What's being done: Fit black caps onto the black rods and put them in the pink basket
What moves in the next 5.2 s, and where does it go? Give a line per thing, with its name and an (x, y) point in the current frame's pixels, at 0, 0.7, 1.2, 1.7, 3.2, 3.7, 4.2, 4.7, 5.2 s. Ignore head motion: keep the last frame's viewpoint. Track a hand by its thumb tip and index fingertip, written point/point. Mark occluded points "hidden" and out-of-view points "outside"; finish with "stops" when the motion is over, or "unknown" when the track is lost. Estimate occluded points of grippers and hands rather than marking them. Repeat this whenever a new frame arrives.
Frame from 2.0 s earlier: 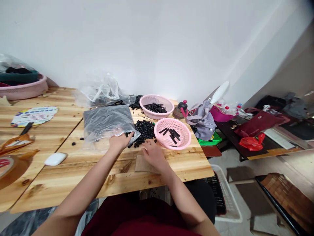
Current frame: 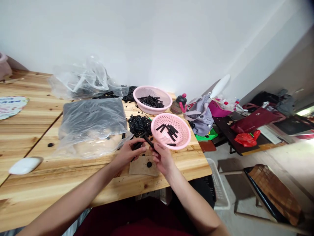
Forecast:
black rod: (149, 142) (141, 146) (141, 149) (142, 149) (144, 149) (143, 150) (141, 148) (140, 146) (141, 151)
black rod: (137, 146) (137, 140) (139, 139) (135, 140) (137, 140) (137, 140) (136, 139) (136, 139) (139, 141)
left hand: (146, 148)/(147, 143) (142, 147)/(137, 154) (144, 150)/(140, 155) (143, 152)/(140, 152) (143, 153)/(141, 153) (143, 153)/(140, 154) (142, 150)/(140, 152) (142, 147)/(139, 152) (144, 153)/(141, 155)

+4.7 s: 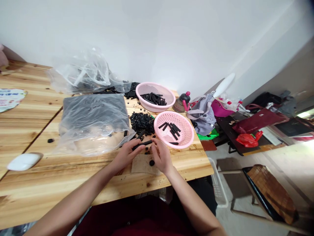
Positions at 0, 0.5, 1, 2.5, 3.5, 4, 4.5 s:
black rod: (143, 144) (144, 150) (147, 156) (156, 161) (160, 142) (161, 134) (161, 134)
black rod: (139, 137) (142, 139) (142, 144) (145, 150) (143, 141) (142, 137) (143, 140)
left hand: (145, 145)/(142, 150) (147, 152)/(144, 153) (147, 159)/(144, 157) (157, 154)/(154, 150) unknown
right hand: (153, 147)/(149, 140) (153, 149)/(150, 145) (155, 153)/(145, 154) (166, 154)/(160, 152) (168, 143)/(160, 148) (154, 150)/(150, 153) (156, 146)/(154, 142)

